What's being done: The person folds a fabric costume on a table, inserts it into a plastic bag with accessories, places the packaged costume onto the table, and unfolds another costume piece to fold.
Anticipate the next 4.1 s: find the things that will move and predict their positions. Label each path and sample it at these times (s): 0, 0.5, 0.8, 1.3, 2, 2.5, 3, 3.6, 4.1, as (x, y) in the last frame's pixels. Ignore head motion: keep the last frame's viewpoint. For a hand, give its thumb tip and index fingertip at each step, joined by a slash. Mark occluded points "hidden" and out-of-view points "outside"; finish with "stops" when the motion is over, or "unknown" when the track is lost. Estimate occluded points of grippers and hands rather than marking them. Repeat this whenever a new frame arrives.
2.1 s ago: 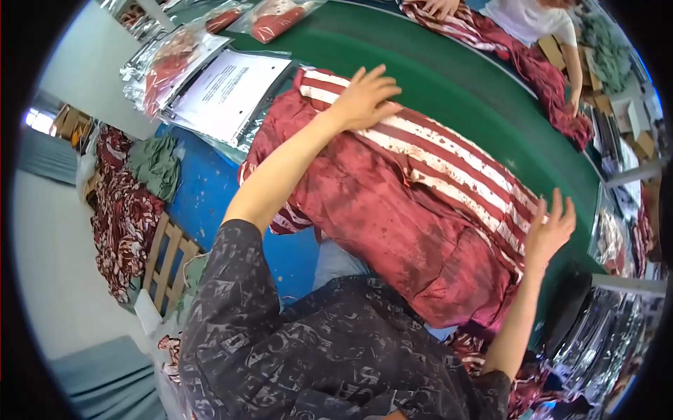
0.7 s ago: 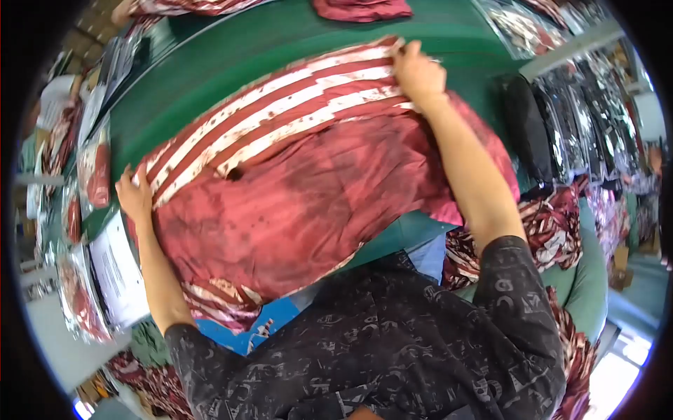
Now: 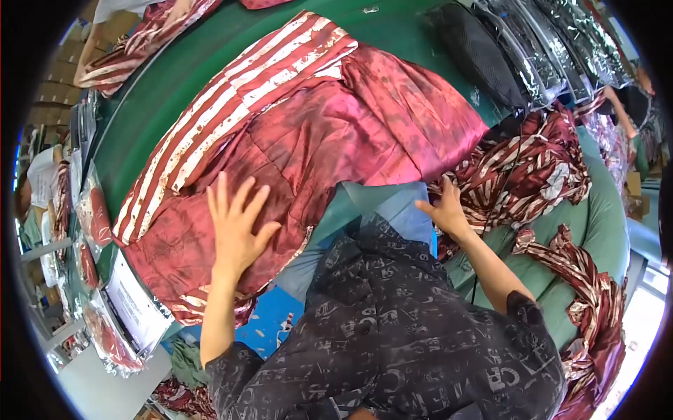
red and white striped costume: (284, 152) (285, 156) (291, 167) (243, 190) (235, 207) (212, 223) (198, 223) (201, 233) (188, 243)
left hand: (273, 218)/(262, 186) (280, 249)/(269, 210) (312, 248)/(300, 194) (191, 226)/(200, 206) (146, 262)/(138, 255) (124, 304)/(131, 305) (127, 288)/(120, 290) (140, 300)/(141, 308) (142, 319)/(162, 329)
right hand: (420, 200)/(434, 188) (521, 167)/(514, 159) outside (325, 90)/(322, 58) (375, 86)/(367, 76) (314, 84)/(316, 74) (289, 88)/(303, 71) (280, 78)/(290, 60) (273, 106)/(264, 89)

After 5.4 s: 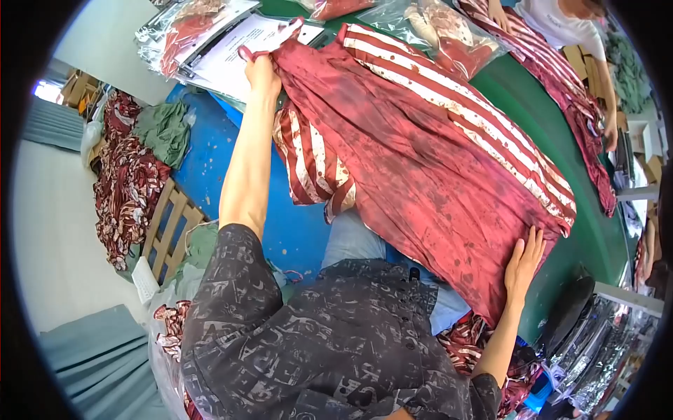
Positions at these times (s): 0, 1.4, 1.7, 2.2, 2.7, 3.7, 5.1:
red and white striped costume: (421, 157) (431, 165) (428, 161) (431, 166) (439, 165) (429, 169) (451, 185)
left hand: (274, 47)/(275, 41) (306, 63)/(314, 55) (269, 48)/(286, 46) (289, 49)/(289, 52) (315, 83)/(329, 70) (318, 202)/(316, 184) (358, 113)/(356, 99)

